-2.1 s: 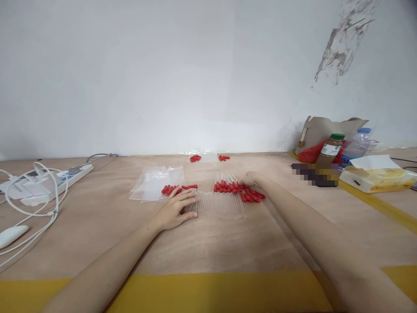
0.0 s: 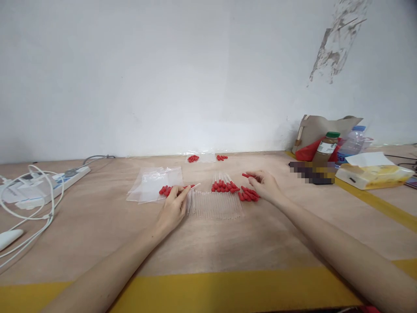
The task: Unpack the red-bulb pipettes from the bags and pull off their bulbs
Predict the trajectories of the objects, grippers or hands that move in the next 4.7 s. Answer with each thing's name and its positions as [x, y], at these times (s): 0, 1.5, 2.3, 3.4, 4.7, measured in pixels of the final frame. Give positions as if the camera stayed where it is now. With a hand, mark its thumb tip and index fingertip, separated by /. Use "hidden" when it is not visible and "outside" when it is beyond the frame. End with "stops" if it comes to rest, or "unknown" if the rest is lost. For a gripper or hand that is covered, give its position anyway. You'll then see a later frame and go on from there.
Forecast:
left hand: [186, 196]/[194, 186] [199, 217]/[204, 201] [199, 216]/[201, 198] [199, 216]/[201, 194] [206, 215]/[209, 211]
right hand: [249, 178]/[245, 173] [231, 192]/[235, 190] [234, 198]/[234, 195] [249, 175]/[251, 180] [224, 210]/[228, 213]

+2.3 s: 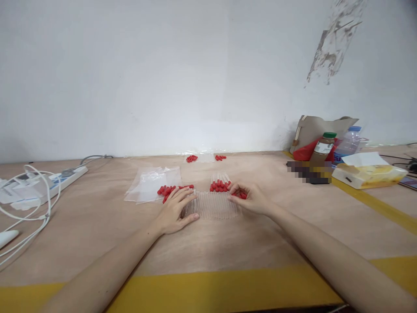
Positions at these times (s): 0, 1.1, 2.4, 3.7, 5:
red rubber bulb: hidden hidden [216, 209] [223, 210] [253, 182]
left hand: [197, 215]/[199, 198] [197, 215]/[199, 194] [205, 215]/[207, 211] [193, 212]/[196, 212] [201, 211]/[204, 202]
right hand: [232, 197]/[232, 195] [248, 175]/[249, 180] [222, 209]/[226, 212] [229, 209]/[225, 211] [246, 185]/[249, 185]

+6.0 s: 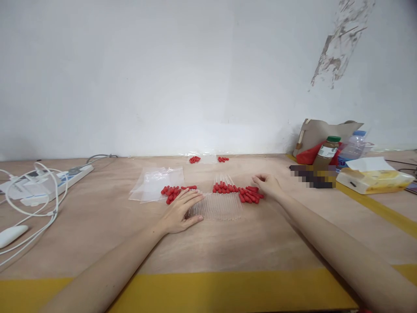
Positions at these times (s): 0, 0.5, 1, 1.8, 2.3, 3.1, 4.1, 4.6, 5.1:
clear glass pipette tube: hidden hidden [226, 182] [213, 212] [212, 216] [197, 190] hidden hidden hidden
red rubber bulb: hidden [232, 185] [234, 187] [219, 212] [220, 217] [252, 181] [256, 187] hidden hidden
left hand: [201, 217]/[205, 197] [201, 217]/[206, 198] [201, 208]/[202, 187] [210, 213]/[213, 211] [207, 215]/[210, 216] [194, 194]/[199, 189] [209, 212]/[212, 197] [218, 224]/[220, 201] [217, 220]/[216, 201]
right hand: [252, 177]/[252, 181] [227, 188]/[229, 187] [236, 188]/[234, 178] [222, 212]/[218, 210] [225, 216]/[221, 218] [253, 182]/[254, 180] [257, 182]/[256, 187] [244, 186]/[243, 188] [225, 184]/[228, 191]

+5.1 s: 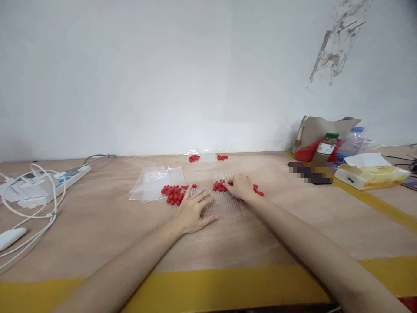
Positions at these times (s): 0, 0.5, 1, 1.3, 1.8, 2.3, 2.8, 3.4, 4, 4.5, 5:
clear glass pipette tube: hidden [225, 173] [219, 205] [220, 208] [219, 210] [205, 185] [205, 193] hidden hidden hidden hidden
red rubber bulb: [229, 183] [234, 180] [228, 204] [228, 207] [228, 210] [255, 177] [255, 180] [253, 186] hidden hidden hidden
left hand: [218, 218]/[216, 199] [212, 204]/[209, 182] [213, 206]/[217, 206] [214, 207]/[217, 207] [213, 208]/[217, 209] [195, 196]/[204, 187] [201, 195]/[206, 189] [213, 212]/[210, 201] [209, 222]/[213, 198] [209, 214]/[213, 200] [209, 216]/[212, 196]
right hand: [226, 182]/[228, 189] [239, 185]/[237, 184] [235, 206]/[232, 204] [230, 207]/[228, 206] [232, 209]/[228, 211] [259, 180]/[252, 175] [256, 182]/[258, 179] [249, 185]/[251, 187] [258, 180]/[256, 184] [222, 176]/[228, 181] [221, 178]/[225, 182]

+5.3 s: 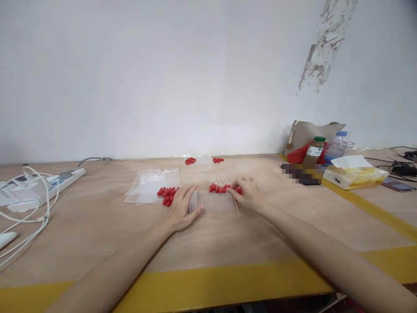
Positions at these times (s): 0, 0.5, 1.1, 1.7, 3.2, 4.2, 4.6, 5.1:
clear glass pipette tube: hidden [216, 208] [214, 212] [199, 188] hidden hidden hidden hidden
red rubber bulb: [229, 186] [225, 207] [222, 212] [257, 177] [252, 180] hidden hidden hidden
clear glass pipette tube: hidden hidden hidden hidden hidden hidden [226, 165] [221, 211]
red rubber bulb: hidden hidden hidden hidden hidden hidden [237, 171] [228, 211]
left hand: [202, 206]/[198, 185] [209, 210]/[213, 208] [207, 212]/[211, 213] [190, 196]/[198, 188] [205, 216]/[207, 198] [205, 215]/[208, 196] [203, 208]/[202, 187] [215, 214]/[219, 211]
right hand: [228, 189]/[232, 191] [225, 208]/[226, 207] [229, 212]/[225, 214] [257, 178]/[254, 175] [253, 178]/[248, 178] [225, 184]/[228, 182] [234, 171]/[231, 171] [228, 214]/[223, 212]

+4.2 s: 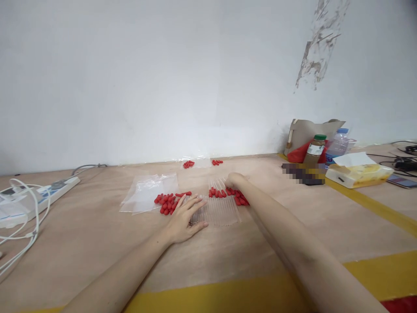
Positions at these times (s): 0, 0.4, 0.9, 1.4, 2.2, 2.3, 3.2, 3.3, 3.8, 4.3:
clear glass pipette tube: hidden [226, 169] [222, 218] [221, 221] [194, 191] [194, 192] hidden hidden hidden hidden
red rubber bulb: hidden [237, 175] [230, 218] [229, 221] [262, 177] [267, 177] [260, 190] [258, 190] [257, 192] hidden
left hand: [206, 223]/[208, 202] [203, 216]/[201, 193] [216, 222]/[220, 218] [215, 223]/[219, 221] [188, 201]/[194, 193] [188, 201]/[195, 191] [201, 209]/[201, 195] [202, 211]/[201, 197] [206, 219]/[203, 203] [208, 221]/[208, 209]
right hand: [226, 187]/[228, 185] [234, 174]/[231, 174] [230, 221]/[224, 220] [228, 223]/[227, 221] [263, 181]/[258, 177] [265, 179]/[262, 175] [257, 190]/[259, 192] [257, 191]/[259, 191] [260, 188]/[260, 192] [235, 187]/[236, 189]

